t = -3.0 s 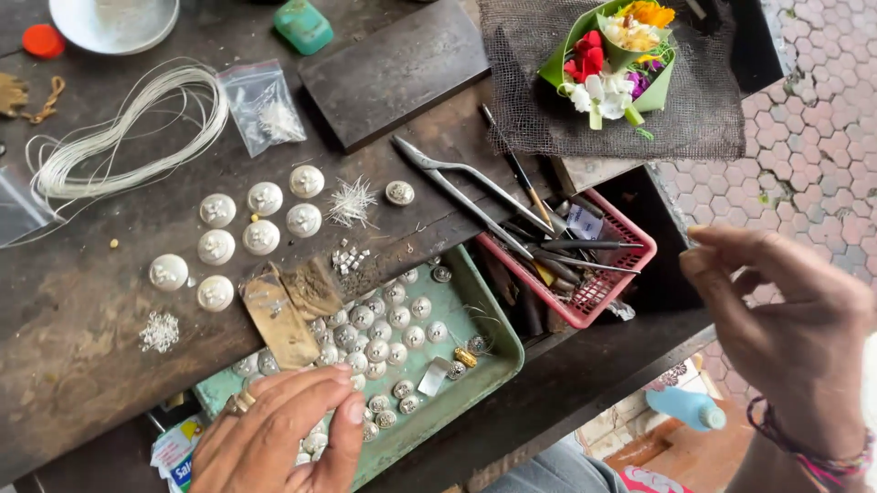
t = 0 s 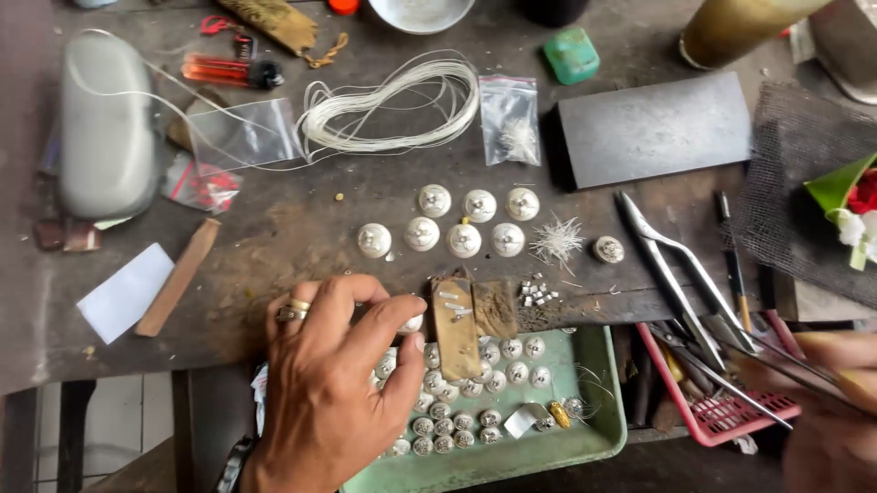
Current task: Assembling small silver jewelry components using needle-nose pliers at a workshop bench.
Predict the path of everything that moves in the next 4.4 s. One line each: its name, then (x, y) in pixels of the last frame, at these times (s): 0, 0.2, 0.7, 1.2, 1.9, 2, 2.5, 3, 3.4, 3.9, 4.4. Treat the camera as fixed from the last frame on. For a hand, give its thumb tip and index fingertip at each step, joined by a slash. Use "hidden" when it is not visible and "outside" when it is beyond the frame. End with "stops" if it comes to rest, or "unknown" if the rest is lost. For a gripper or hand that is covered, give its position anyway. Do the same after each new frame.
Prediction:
dark metal tweezers: (806, 373) (755, 349) (707, 325) (699, 327) (693, 332) (664, 337) (448, 381) (456, 352) (453, 352) (466, 353) (468, 352)
left hand: (409, 334)/(420, 310) (429, 336)/(425, 302) (443, 356)/(437, 327) (390, 355)/(377, 335) (379, 367)/(374, 345) (367, 373)/(366, 349) (299, 374)/(299, 380) (346, 328)/(329, 332) (331, 326)/(345, 327) (335, 327)/(347, 322) (341, 322)/(346, 318)
right hand: (838, 408)/(832, 363) (706, 341)/(735, 324) (655, 320)/(680, 304) (656, 327)/(681, 309) (648, 324)/(651, 318) (637, 328)/(647, 323) (457, 377)/(461, 365) (463, 338)/(470, 344) (466, 337)/(475, 337) (466, 352)/(470, 352) (468, 354)/(471, 355)

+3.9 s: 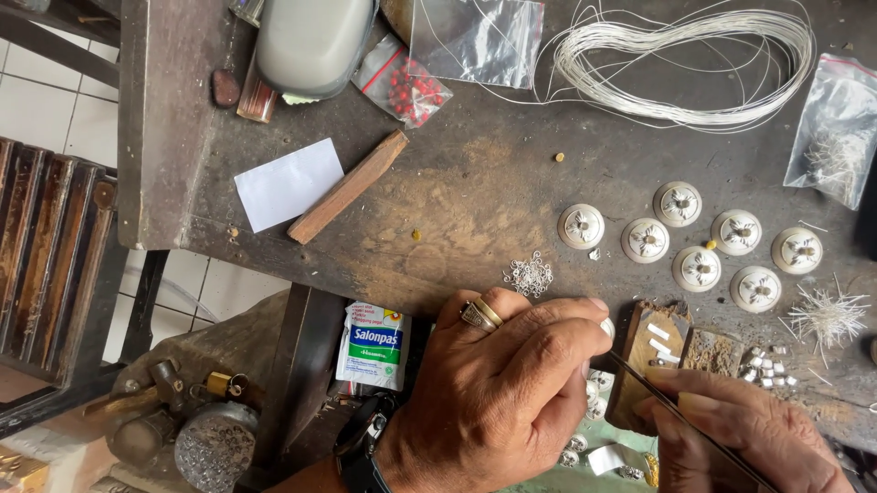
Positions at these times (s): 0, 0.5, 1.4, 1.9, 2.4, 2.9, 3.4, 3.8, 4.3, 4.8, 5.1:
dark metal tweezers: (696, 426) (694, 424) (686, 420) (686, 419) (690, 417) (691, 415) (691, 418) (718, 420) (681, 427) (673, 424) (683, 425)
left hand: (566, 340)/(597, 347) (577, 338)/(600, 342) (578, 342)/(572, 367) (585, 340)/(579, 367) (583, 338)/(579, 367) (583, 339)/(579, 368) (583, 339)/(579, 368) (572, 341)/(580, 364) (574, 337)/(582, 362) (583, 337)/(584, 364) (581, 337)/(584, 364)
right hand: (668, 409)/(672, 411) (663, 409)/(668, 414) (662, 416)/(668, 422) (662, 415)/(669, 419) (667, 397)/(672, 404) (660, 401)/(673, 407) (664, 401)/(673, 409) (710, 399)/(697, 403) (660, 439)/(658, 435) (654, 417)/(653, 428) (654, 433)/(676, 414)

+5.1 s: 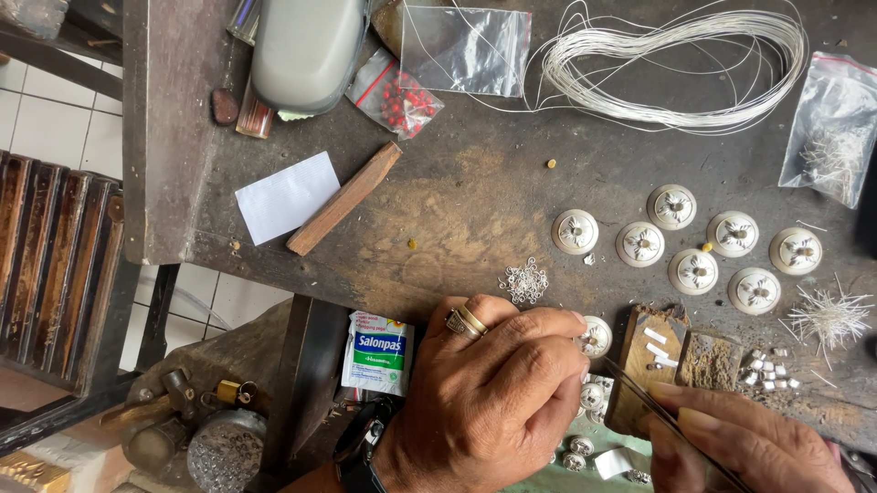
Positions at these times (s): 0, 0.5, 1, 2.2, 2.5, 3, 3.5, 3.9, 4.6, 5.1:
dark metal tweezers: (681, 430) (665, 428) (664, 428) (662, 428) (663, 428) (660, 423) (660, 423) (679, 428) (680, 397) (631, 391)
left hand: (569, 345)/(572, 372) (573, 343)/(575, 375) (574, 343)/(577, 370) (575, 342)/(577, 372) (577, 344)/(578, 374) (578, 348)/(580, 373) (576, 349)/(578, 374) (581, 350)/(577, 374) (425, 340)/(421, 342) (363, 356)/(363, 363)
right hand: (653, 438)/(674, 419) (641, 434)/(681, 411) (634, 429)/(676, 408) (632, 427)/(676, 414) (633, 427)/(677, 413) (641, 438)/(676, 410) (638, 437)/(663, 407) (653, 434)/(688, 418) (661, 406)/(677, 379) (596, 370)/(594, 352)

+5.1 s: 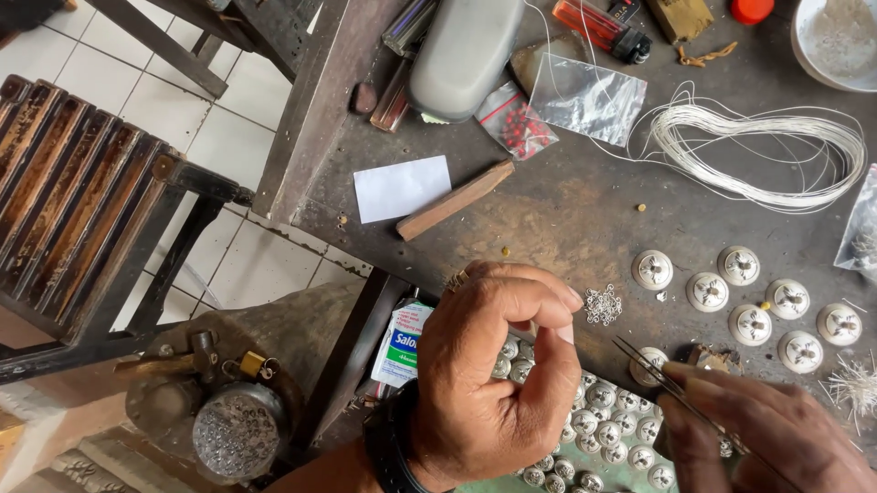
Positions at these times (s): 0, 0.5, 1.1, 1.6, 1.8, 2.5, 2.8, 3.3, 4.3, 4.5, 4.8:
dark metal tweezers: (706, 415) (751, 366) (730, 336) (754, 342) (812, 371) outside outside outside outside outside outside
tiny silver wire ring: hidden hidden hidden hidden (651, 322) (720, 446) (722, 451) (709, 453) (697, 454) (701, 453) (706, 454)
left hand: (550, 323)/(559, 326) (546, 315)/(562, 321) (562, 318)/(581, 330) (576, 314)/(593, 331) (622, 332)/(620, 342) (730, 461)/(710, 455) (696, 436)/(658, 405) (714, 462)/(677, 423) (697, 444)/(667, 407) (701, 448)/(670, 410) (703, 452)/(671, 415)
right hand: (672, 392)/(672, 376) (686, 337)/(709, 318) (684, 294)/(686, 286) (696, 305)/(702, 300) (746, 350)/(785, 340) (806, 464)/(822, 452) outside outside outside outside outside

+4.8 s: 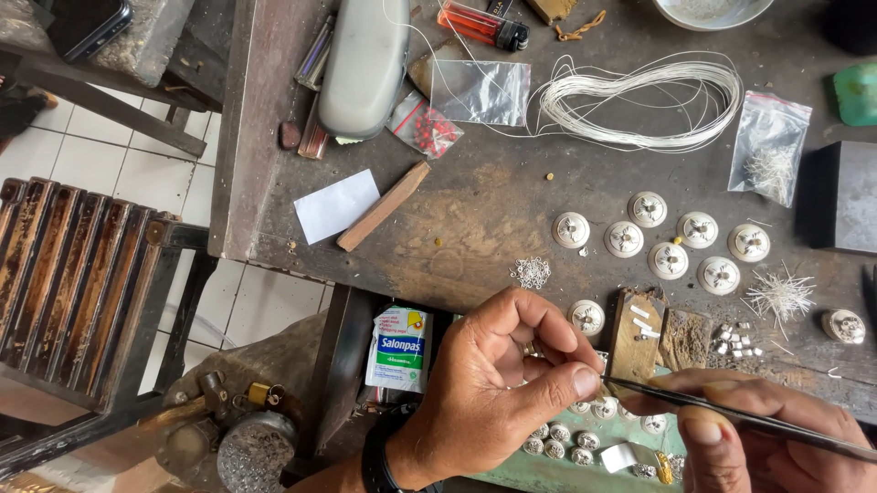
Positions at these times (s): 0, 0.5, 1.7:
dark metal tweezers: (747, 418) (747, 411) (737, 394)
right hand: (693, 400)/(677, 410) (688, 397)/(671, 407) (695, 386)/(708, 378)

